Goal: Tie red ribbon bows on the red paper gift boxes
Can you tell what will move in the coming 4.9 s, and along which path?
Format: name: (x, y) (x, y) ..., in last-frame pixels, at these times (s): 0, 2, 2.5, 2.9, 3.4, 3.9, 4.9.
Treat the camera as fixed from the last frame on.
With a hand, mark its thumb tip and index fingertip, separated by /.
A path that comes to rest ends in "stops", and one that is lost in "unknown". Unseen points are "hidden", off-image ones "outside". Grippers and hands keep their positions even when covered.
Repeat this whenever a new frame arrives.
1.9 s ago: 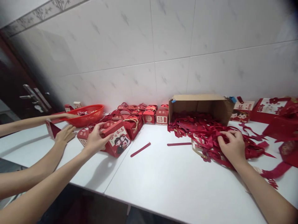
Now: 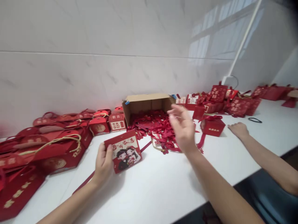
red gift box with wedding couple picture: (123, 152) hidden hidden hidden (115, 166) stops
small gold fastener stud: hidden hidden hidden (153, 114) (129, 121) (115, 143) hidden
right hand: (175, 117)/(175, 105) (166, 125)/(161, 125) (154, 129)/(152, 126) (152, 117)/(152, 117) (131, 125)/(128, 118) (125, 144)/(116, 155) (123, 151)/(112, 161)

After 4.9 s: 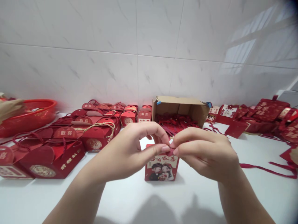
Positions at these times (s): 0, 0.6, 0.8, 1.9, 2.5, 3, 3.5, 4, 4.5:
red gift box with wedding couple picture: (161, 165) (161, 165) (161, 165) (154, 159) (162, 139) (160, 142) (164, 142) (166, 158) (161, 148)
left hand: (168, 145)/(168, 150) (164, 140)/(169, 144) (167, 136)/(171, 138) (152, 138)/(156, 143) (156, 121)/(158, 122) (162, 123)/(165, 123) (164, 128)/(170, 127) (177, 145)/(166, 138) (167, 131)/(159, 131)
right hand: (179, 151)/(172, 159) (176, 147)/(175, 153) (179, 145)/(178, 149) (176, 147)/(172, 153) (169, 136)/(168, 136) (171, 127)/(167, 129) (169, 126)/(170, 124) (174, 142)/(184, 142) (181, 137)/(173, 131)

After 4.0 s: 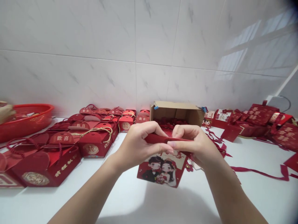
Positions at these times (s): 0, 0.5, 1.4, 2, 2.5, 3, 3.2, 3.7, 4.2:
red gift box with wedding couple picture: (162, 162) (157, 152) (171, 151) (172, 155) (170, 157) (159, 151) (162, 148) stops
left hand: (172, 149)/(162, 143) (163, 135)/(155, 136) (167, 147)/(170, 152) (168, 151)/(172, 155) (167, 148)/(170, 150) (164, 138)/(164, 134) (163, 137)/(170, 132) (163, 138)/(165, 140) (162, 137)/(163, 137)
right hand: (169, 146)/(179, 146) (176, 142)/(169, 135) (189, 135)/(182, 124) (181, 147)/(170, 142) (181, 151)/(169, 143) (178, 139)/(165, 134) (175, 139)/(164, 136) (175, 141)/(164, 137) (174, 141)/(177, 127)

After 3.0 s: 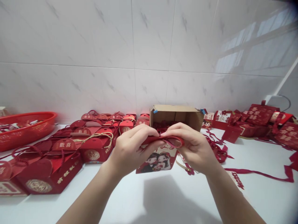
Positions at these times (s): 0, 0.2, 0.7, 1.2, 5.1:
red gift box with wedding couple picture: (158, 156) (161, 152) (161, 149) (160, 150) (237, 146)
small red gift box with gold rope handle: (97, 147) (97, 147) (97, 147) (97, 147) (147, 161)
left hand: (161, 142)/(161, 139) (161, 141)/(166, 136) (160, 143)/(162, 145) (160, 141)/(160, 142) (155, 146)/(151, 144)
right hand: (175, 143)/(162, 138) (172, 143)/(161, 140) (173, 145)/(161, 142) (171, 145)/(173, 132) unknown

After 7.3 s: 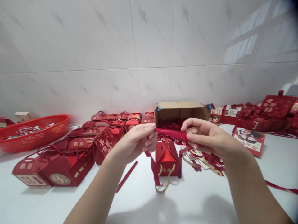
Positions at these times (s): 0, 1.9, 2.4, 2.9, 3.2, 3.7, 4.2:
red satin ribbon: (170, 134) (200, 126) (190, 145) (200, 163) (205, 169) (199, 175) (198, 176)
left hand: (157, 127)/(150, 140) (151, 135)/(145, 138) (141, 173)/(129, 175) outside outside (169, 152)/(170, 148) (170, 151)/(170, 151)

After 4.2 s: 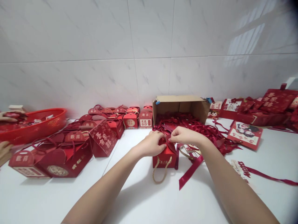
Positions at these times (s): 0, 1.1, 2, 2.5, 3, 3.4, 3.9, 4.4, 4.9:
small red gift box with gold rope handle: (164, 154) (163, 153) (162, 154) (163, 154) (165, 155) (167, 153) (169, 154) (169, 154) (170, 157)
red satin ribbon: (193, 168) (192, 167) (187, 135) (187, 135) (178, 152) (184, 147) (192, 141) (175, 149) (178, 153)
left hand: (166, 145)/(166, 144) (161, 132)/(160, 132) (160, 145)/(155, 142) (161, 144)/(156, 140) (159, 139)/(160, 137) (159, 141)/(163, 134) (161, 142)/(163, 136) (163, 144)/(164, 137) (160, 146)/(162, 138)
right hand: (170, 141)/(177, 143) (168, 129)/(168, 133) (235, 93)/(232, 94) (242, 91)/(239, 93) (167, 127)/(172, 134) (240, 112)/(230, 111) (266, 120)/(253, 114) (176, 124)/(181, 130) (166, 140)/(168, 143)

